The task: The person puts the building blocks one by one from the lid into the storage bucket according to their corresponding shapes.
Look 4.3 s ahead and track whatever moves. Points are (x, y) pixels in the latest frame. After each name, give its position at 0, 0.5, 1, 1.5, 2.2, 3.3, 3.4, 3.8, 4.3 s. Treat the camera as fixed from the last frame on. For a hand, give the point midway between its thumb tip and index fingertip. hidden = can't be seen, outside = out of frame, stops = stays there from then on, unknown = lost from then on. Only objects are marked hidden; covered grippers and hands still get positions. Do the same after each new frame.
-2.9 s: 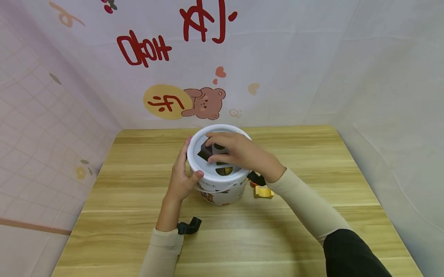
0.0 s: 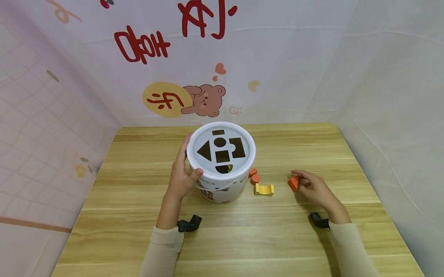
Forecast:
orange triangular block: (293, 183) (293, 181) (288, 171) (280, 159) (268, 136) (221, 131) (216, 134) (206, 145) (204, 149)
right hand: (298, 179) (294, 182) (290, 173) (283, 162) (271, 140) (222, 137) (218, 141) (211, 155) (210, 161)

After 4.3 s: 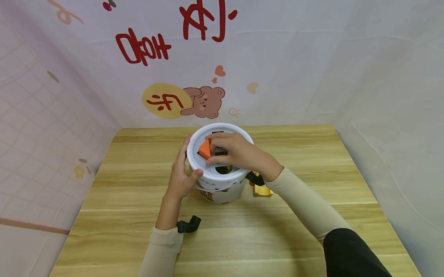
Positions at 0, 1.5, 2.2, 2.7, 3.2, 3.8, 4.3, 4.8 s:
yellow arch block: (263, 191) (263, 191) (264, 190) (272, 185) (271, 181) (274, 180) (276, 178) (277, 169)
right hand: (210, 162) (271, 180) (270, 193) (278, 180) (271, 177) (273, 180) (277, 179) (278, 171)

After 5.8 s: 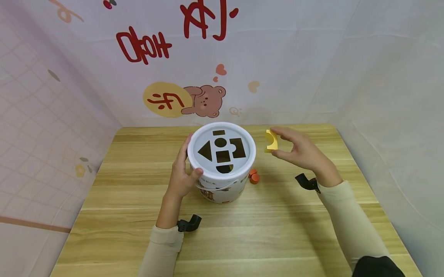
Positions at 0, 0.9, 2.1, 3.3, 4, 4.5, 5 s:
yellow arch block: (273, 141) (250, 133) hidden hidden hidden hidden hidden
orange cylinder block: (255, 178) (255, 178) (255, 178) (254, 178) (254, 177) (261, 172) (263, 161)
right hand: (273, 142) (250, 136) (258, 131) (253, 179) (254, 181) (262, 173) (263, 162)

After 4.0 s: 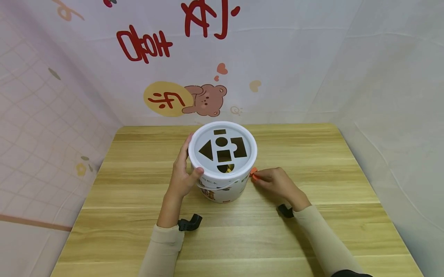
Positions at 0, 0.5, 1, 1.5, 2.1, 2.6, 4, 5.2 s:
orange cylinder block: (255, 177) (262, 172) (264, 161) (262, 149) (262, 132) (249, 126) hidden hidden
right hand: (255, 180) (263, 172) (265, 162) (264, 149) (263, 132) (248, 128) (260, 134) (252, 175)

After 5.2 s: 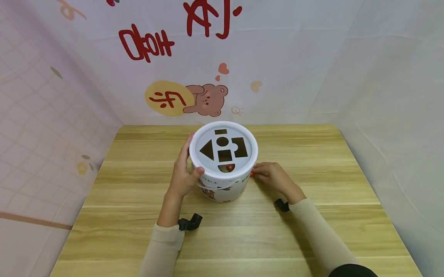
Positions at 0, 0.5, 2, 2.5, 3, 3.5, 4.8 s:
small orange rectangular block: (253, 173) (252, 174) (261, 140) (261, 127) (249, 118) (228, 124) hidden
right hand: (253, 175) (252, 175) (263, 140) (264, 126) (252, 117) (230, 126) (249, 138)

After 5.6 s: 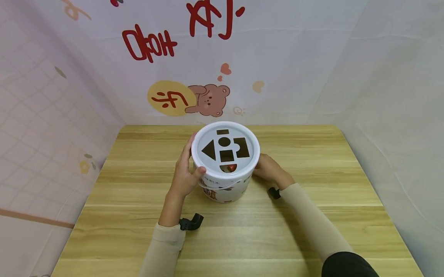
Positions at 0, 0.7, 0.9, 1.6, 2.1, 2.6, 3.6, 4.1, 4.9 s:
small yellow rectangular block: hidden hidden (261, 154) (260, 135) (259, 126) (254, 119) (234, 122) (227, 127) hidden
right hand: (247, 166) (256, 162) (257, 156) (258, 135) (257, 126) (251, 120) (237, 126) (231, 129) (231, 128)

